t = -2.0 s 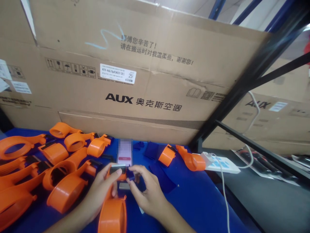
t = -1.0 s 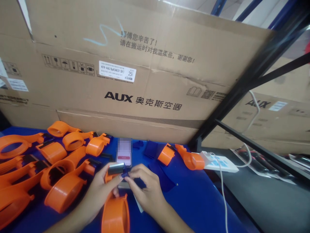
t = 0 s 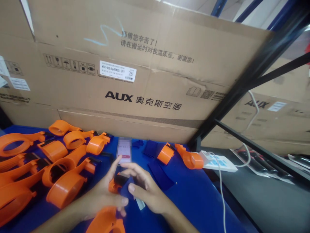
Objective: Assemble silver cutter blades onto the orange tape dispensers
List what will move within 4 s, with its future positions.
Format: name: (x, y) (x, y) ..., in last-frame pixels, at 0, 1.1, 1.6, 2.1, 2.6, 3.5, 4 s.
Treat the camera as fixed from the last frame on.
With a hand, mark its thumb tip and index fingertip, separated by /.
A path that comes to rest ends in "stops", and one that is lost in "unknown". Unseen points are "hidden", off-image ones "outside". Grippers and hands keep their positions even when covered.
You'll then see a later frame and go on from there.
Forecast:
orange tape dispenser: (107, 214) (114, 196) (126, 195) (124, 194) (120, 184) (126, 169) (125, 174)
small blue plastic clip: (127, 188) (113, 162) (114, 167) (111, 166) (107, 159) (112, 145) hidden
long blue plastic cover: (161, 175) (161, 175) (149, 172) (145, 161) (144, 173) (133, 156) (126, 161)
left hand: (129, 197)/(118, 156) (114, 157)/(124, 171) (117, 161)/(125, 166) (114, 159)/(123, 167) (110, 155)/(115, 162) (118, 143)/(117, 142) (117, 153)/(115, 146)
right hand: (130, 186)/(125, 163) (146, 164)/(148, 164) (150, 173)/(149, 171) (148, 162)/(145, 158) (142, 157)/(139, 156) (133, 153)/(130, 144) (127, 163)/(127, 150)

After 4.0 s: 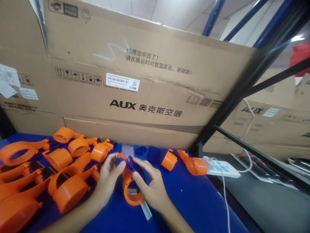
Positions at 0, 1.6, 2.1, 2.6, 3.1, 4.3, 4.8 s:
orange tape dispenser: (131, 181) (125, 164) (147, 188) (170, 175) (175, 193) stops
orange tape dispenser: (194, 164) (194, 164) (194, 164) (194, 164) (194, 164) (184, 166) (176, 157)
long blue plastic cover: (136, 168) (136, 173) (149, 169) (160, 161) hidden hidden hidden
left hand: (123, 160)/(120, 153) (121, 164)/(120, 154) (122, 161)/(129, 169) (125, 163)/(127, 162) (125, 164)/(126, 165) (124, 164)/(126, 164) (131, 170)/(132, 161)
right hand: (134, 170)/(132, 157) (131, 184)/(135, 158) (142, 171)/(136, 164) (162, 164)/(158, 163) (180, 154)/(178, 153) (190, 163)/(185, 158) (185, 163)/(181, 157)

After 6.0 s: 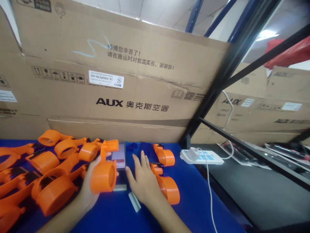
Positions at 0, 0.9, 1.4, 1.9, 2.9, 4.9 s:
orange tape dispenser: (104, 172) (98, 188) (103, 197) (102, 199) (110, 196) (90, 181)
silver cutter blade: (120, 188) (122, 172) (127, 160) (128, 159) (123, 158) (108, 151)
left hand: (102, 156)/(107, 155) (104, 156)/(107, 173) (113, 161)/(114, 160) (113, 161)/(113, 163) (116, 163)/(116, 167) (104, 155)/(106, 169)
right hand: (128, 168)/(133, 154) (127, 171)/(125, 175) (132, 157)/(132, 164) (134, 157)/(133, 164) (133, 158)/(131, 153) (129, 157)/(126, 148)

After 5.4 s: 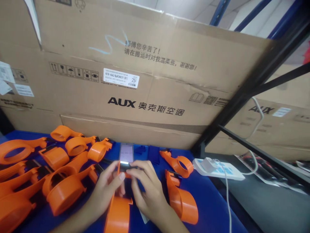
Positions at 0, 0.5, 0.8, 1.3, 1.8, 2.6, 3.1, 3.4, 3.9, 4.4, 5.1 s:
orange tape dispenser: (118, 207) (114, 205) (114, 203) (114, 204) (117, 205) (121, 209) (120, 207) (119, 210) (116, 214) (119, 211) hidden
silver cutter blade: (124, 162) (121, 160) (120, 159) (121, 160) (119, 159) (120, 164) (116, 162) hidden hidden hidden hidden
small blue plastic clip: (140, 150) (140, 150) (140, 150) (140, 150) (138, 159) (132, 169) (125, 164) (124, 164) (129, 175) (126, 174) hidden
black plastic roller: (125, 168) (121, 166) (120, 164) (121, 165) (119, 164) (120, 170) (117, 166) (118, 169) (120, 173) hidden hidden
left hand: (125, 170)/(125, 166) (122, 164)/(119, 168) (121, 162)/(119, 170) (122, 161)/(120, 172) (122, 163)/(121, 169) (128, 173)/(126, 169) (125, 167)/(123, 167) unknown
right hand: (136, 176)/(128, 171) (141, 160)/(141, 148) (140, 162)/(137, 144) (142, 164)/(137, 159) (142, 159)/(140, 160) (135, 171)/(131, 167) (132, 172)/(126, 162) (132, 174)/(125, 162) (134, 170)/(133, 160) (131, 176)/(133, 161) (153, 165)/(152, 153)

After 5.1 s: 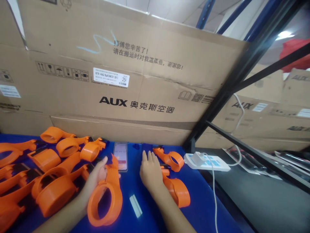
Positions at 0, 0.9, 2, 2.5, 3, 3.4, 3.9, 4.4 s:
orange tape dispenser: hidden (112, 197) (125, 182) (121, 173) (109, 162) (110, 161) (127, 180) (141, 155)
long blue plastic cover: (147, 150) (132, 149) (125, 160) (124, 161) (121, 171) (119, 171) (126, 164) (134, 144)
right hand: (145, 162)/(144, 150) (144, 151)/(142, 148) (129, 164)/(126, 155) (125, 169)/(124, 153) (120, 182)/(121, 162) (120, 182)/(119, 161) (129, 162)/(122, 165) (145, 153)/(141, 147)

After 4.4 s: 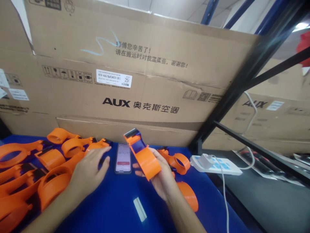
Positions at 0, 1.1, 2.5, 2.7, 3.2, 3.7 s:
orange tape dispenser: (144, 157) (108, 180) (100, 173) stops
black plastic roller: (132, 135) (111, 160) (110, 155) stops
left hand: (110, 158)/(111, 146) (104, 158)/(105, 139) (129, 198)/(135, 186) (127, 189)/(131, 179) (123, 187)/(134, 175) (125, 190)/(136, 179)
right hand: (149, 155)/(145, 149) (107, 183)/(111, 170) (138, 163)/(136, 165) (134, 176)/(134, 181) (137, 186)/(139, 188) (142, 181)/(145, 184)

